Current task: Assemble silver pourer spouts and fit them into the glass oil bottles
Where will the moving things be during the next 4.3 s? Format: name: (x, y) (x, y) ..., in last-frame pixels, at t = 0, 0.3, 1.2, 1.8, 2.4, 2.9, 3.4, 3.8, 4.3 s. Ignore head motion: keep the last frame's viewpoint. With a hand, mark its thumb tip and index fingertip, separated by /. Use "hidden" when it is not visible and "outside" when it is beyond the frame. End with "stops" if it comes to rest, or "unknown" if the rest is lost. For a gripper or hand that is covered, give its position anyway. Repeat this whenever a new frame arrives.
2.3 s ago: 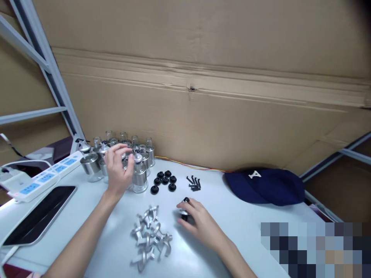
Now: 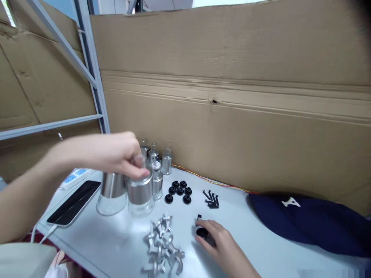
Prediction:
glass oil bottle with steel sleeve: (140, 191) (147, 200) (154, 183) stops
glass oil bottle with steel sleeve: (112, 192) (131, 198) (140, 179) stops
glass oil bottle with steel sleeve: hidden hidden hidden hidden (133, 146) (128, 160) (120, 178) (128, 170) (130, 169)
glass oil bottle with steel sleeve: hidden hidden hidden hidden (120, 145) (114, 158) (104, 177) (117, 170) (117, 169)
left hand: (135, 152)/(121, 157) (149, 186)/(136, 185) (155, 162)/(152, 163) (138, 152)/(134, 153) (138, 140)/(129, 143) unknown

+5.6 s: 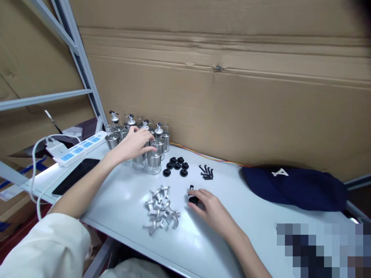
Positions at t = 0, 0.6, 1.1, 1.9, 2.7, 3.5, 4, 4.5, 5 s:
assembled silver pourer with black stopper and lever: (193, 198) (210, 188) (222, 182) (218, 168) (212, 173) (212, 175) (206, 181) (206, 182) (208, 176)
glass oil bottle with steel sleeve: (154, 160) (187, 167) (198, 189) (199, 197) (198, 200) (196, 199) (192, 201) (193, 203) (197, 198)
left hand: (158, 149)/(153, 143) (196, 148)/(188, 143) (211, 179)/(209, 172) (215, 194)/(215, 184) (211, 193)/(215, 193) (210, 178)/(215, 189) (208, 173)/(211, 185) (208, 172)/(211, 187) (213, 184)/(214, 178)
right hand: (191, 203)/(187, 197) (206, 188)/(203, 184) (216, 188)/(212, 183) (213, 164)/(201, 150) (208, 181)/(188, 174) (195, 189)/(197, 173) (194, 190)/(208, 182) (196, 190)/(208, 182) (205, 188)/(212, 173)

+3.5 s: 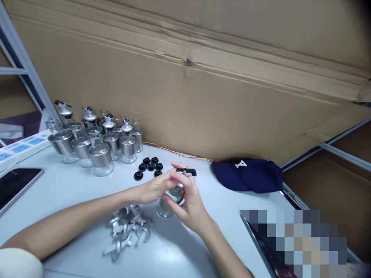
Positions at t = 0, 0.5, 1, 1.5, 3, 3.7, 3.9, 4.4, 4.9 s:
assembled silver pourer with black stopper and lever: (184, 175) (177, 181) (177, 183) (180, 176) (116, 136) stops
glass oil bottle with steel sleeve: (168, 202) (164, 206) (164, 208) (169, 202) (120, 159) stops
left hand: (181, 178)/(187, 188) (179, 172)/(183, 185) (179, 171)/(183, 187) (184, 184)/(187, 177) (111, 144)/(120, 130) (108, 142)/(103, 135) unknown
right hand: (166, 192)/(168, 173) (166, 193)/(180, 182) (168, 193)/(179, 183) (177, 189)/(183, 172) (177, 188)/(178, 174) (177, 187)/(174, 177) (175, 188)/(168, 183) (159, 220)/(150, 216) (151, 231)/(148, 225)

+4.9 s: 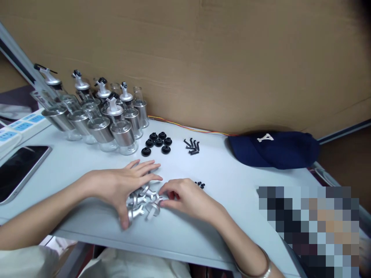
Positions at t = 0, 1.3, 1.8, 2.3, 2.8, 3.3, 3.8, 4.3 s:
pile of silver pourer spouts: (140, 202) (144, 178) stops
silver pourer spout: (157, 201) (178, 179) (178, 188) (179, 192) (179, 194) (180, 194) (180, 194) (182, 201)
small black spout cap: hidden hidden hidden hidden hidden (197, 177) (195, 168) (182, 178)
left hand: (127, 231)/(160, 180) (188, 201)/(185, 194) (183, 193)/(182, 195) (182, 193)/(185, 198) (180, 195)/(187, 199) (183, 196)/(188, 201) (182, 196)/(187, 201) (185, 204)/(190, 207)
right hand: (161, 204)/(159, 199) (185, 172)/(186, 172) (181, 182)/(182, 183) (181, 182)/(182, 186) (204, 169)/(206, 173) (196, 175)/(198, 176) (197, 167)/(197, 172) (185, 180)/(181, 181)

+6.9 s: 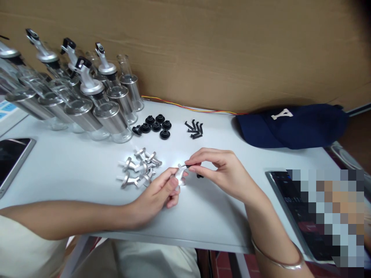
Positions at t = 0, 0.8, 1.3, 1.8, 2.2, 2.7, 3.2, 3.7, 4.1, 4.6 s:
silver pourer spout: (181, 175) (182, 180) (181, 175) (181, 177) (181, 177) (177, 169) (176, 169) (179, 176) (186, 184) (199, 157)
left hand: (181, 175)/(181, 183) (182, 180)/(182, 185) (181, 178)/(179, 181) (178, 176)/(183, 188) (180, 175)/(180, 197) (173, 166)/(173, 192) (174, 167)/(175, 194) (180, 183)/(181, 206) (189, 191)/(173, 213) (164, 133)/(167, 126)
right hand: (188, 168)/(186, 169) (191, 171)/(189, 171) (189, 167)/(174, 166) (192, 170)/(179, 168) (191, 170)/(180, 171) (194, 153)/(188, 154) (186, 163)/(181, 169) (187, 162)/(184, 172) (183, 172)/(184, 179) (205, 144)/(202, 154)

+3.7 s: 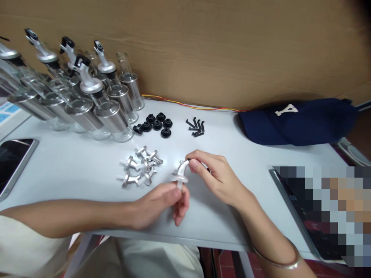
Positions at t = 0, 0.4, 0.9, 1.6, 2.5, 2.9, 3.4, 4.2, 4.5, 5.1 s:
silver pourer spout: (181, 175) (188, 183) (201, 155) (202, 154) (187, 162) (186, 161) (185, 165) (182, 169) (181, 169) (186, 170)
black ribbed stopper: (166, 133) (166, 133) (167, 133) (177, 161) (173, 161) (173, 161) (175, 166) (173, 171) (172, 170) (175, 173)
left hand: (182, 181)/(183, 205) (191, 189)/(175, 212) (165, 132)/(168, 124) (174, 167)/(178, 159) (168, 166)/(175, 158) (169, 167)/(174, 158) (172, 168)/(177, 162) (172, 175)/(175, 170) (171, 175)/(175, 170) (176, 180)/(185, 161)
right hand: (189, 160)/(186, 171) (184, 170)/(186, 177) (207, 142)/(203, 151) (209, 142)/(215, 155) (189, 163)/(191, 162) (187, 163)/(188, 163) (187, 166)/(191, 169) (185, 170)/(191, 173) (182, 169)/(188, 173) (182, 164)/(178, 165)

